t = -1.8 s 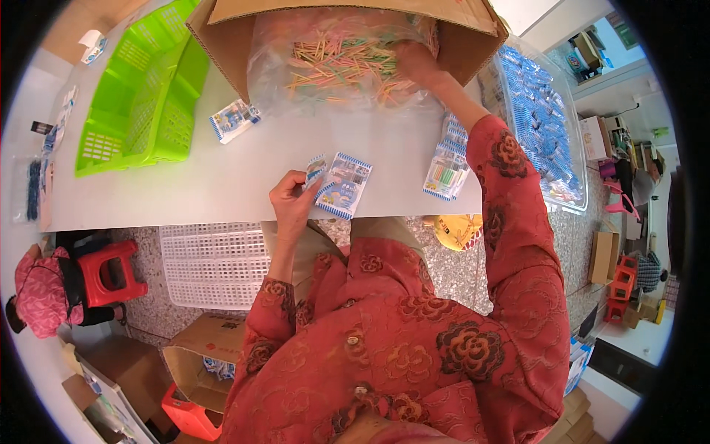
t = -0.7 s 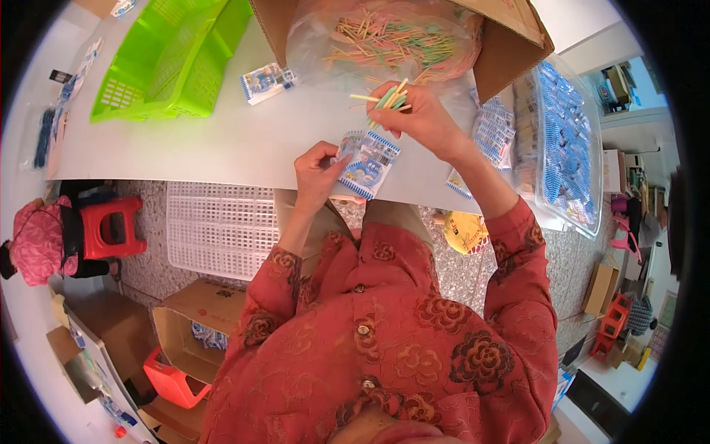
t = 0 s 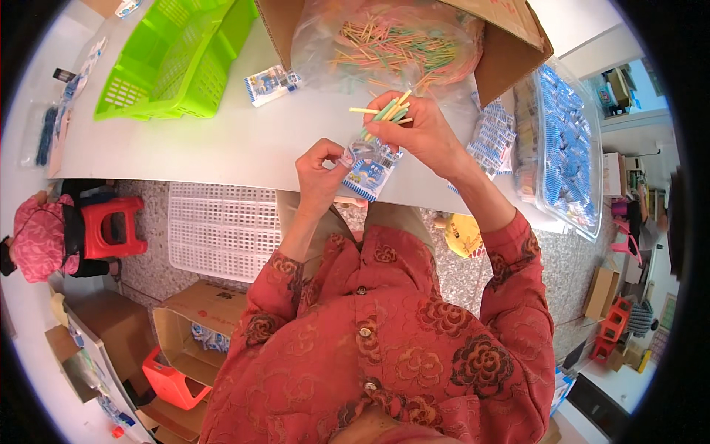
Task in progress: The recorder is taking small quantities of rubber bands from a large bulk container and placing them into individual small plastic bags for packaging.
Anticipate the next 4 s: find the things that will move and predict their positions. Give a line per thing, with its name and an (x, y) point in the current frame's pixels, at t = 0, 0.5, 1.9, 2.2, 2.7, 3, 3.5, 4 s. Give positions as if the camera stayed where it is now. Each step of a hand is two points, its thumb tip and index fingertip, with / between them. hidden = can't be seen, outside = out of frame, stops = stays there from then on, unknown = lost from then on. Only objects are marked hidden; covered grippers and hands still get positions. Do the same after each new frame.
blue-and-white small plastic bag: (359, 153) (361, 142) (358, 120) (314, 127) (295, 138) (311, 139) (328, 143) (341, 148)
bunch of colorful sticks: (388, 113) (384, 115) (361, 112) (316, 116) (296, 127) (311, 130) (329, 135) (342, 141)
single orange stick: hidden hidden hidden (368, 103) (368, 103) (368, 103) (376, 97) (386, 90)
left hand: (350, 158)/(344, 159) (359, 151)/(352, 152) (357, 130)/(350, 129) (317, 134)/(310, 134) (297, 146)/(288, 130) (315, 145)/(307, 143) (328, 152)/(319, 151) (339, 156)/(331, 154)
right hand: (369, 127)/(367, 123) (370, 130)/(369, 125) (347, 86)/(338, 91) (356, 94)/(351, 77) (357, 113)/(360, 110) (380, 100)/(372, 91) (375, 112)/(367, 101) (384, 102)/(385, 100)

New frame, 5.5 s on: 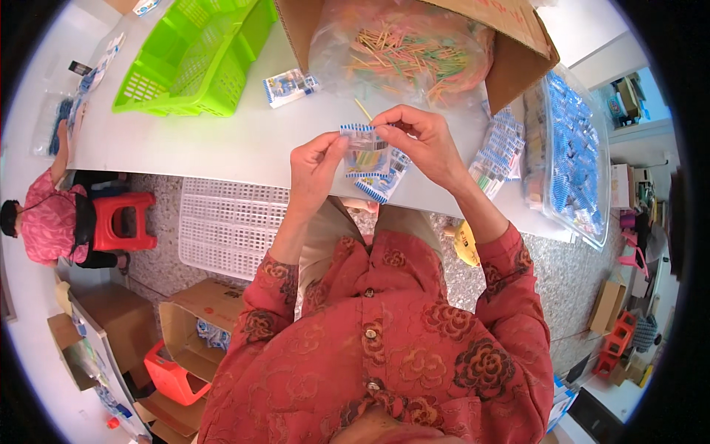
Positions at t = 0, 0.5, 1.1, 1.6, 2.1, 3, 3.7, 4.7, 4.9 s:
blue-and-white small plastic bag: (366, 151) (371, 134) (387, 144) (487, 189) (494, 169) stops
bunch of colorful sticks: (366, 159) (370, 143) (443, 179) (477, 198) (488, 177) stops
blue-and-white small plastic bag: (386, 178) (386, 178) (386, 178) (386, 178) (386, 178) (386, 178) (383, 157) (401, 124) (396, 148)
left hand: (348, 145)/(352, 139) (351, 142)/(354, 136) (358, 163)/(356, 156) (367, 175)/(367, 163) (373, 185)/(362, 157) (383, 185)/(376, 159) (367, 160)/(362, 154) (369, 174)/(358, 150) (358, 156)/(348, 131)
right hand: (379, 132)/(371, 121) (373, 143)/(367, 135) (371, 155)/(369, 143) (466, 190)/(473, 177) (490, 170)/(503, 154) outside (419, 134)/(414, 121) (419, 127)/(419, 129) (413, 134)/(413, 138)

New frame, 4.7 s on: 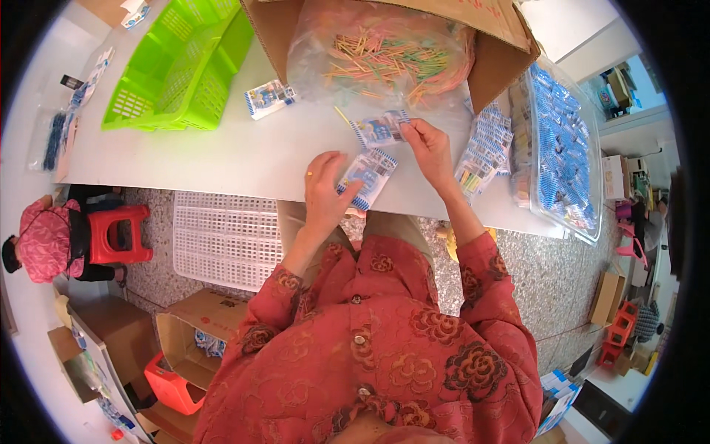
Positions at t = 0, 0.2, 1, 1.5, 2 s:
blue-and-white small plastic bag: (380, 130) (374, 155) (362, 172) (364, 173) (358, 183)
left hand: (353, 181)/(340, 157) (339, 163)/(328, 140) (354, 188)/(353, 187) (356, 195)/(349, 195) (349, 196)/(344, 193)
right hand: (401, 131)/(401, 132) (394, 139)/(394, 143) (363, 170)/(364, 162) (369, 178)/(360, 151) (367, 193)/(366, 181)

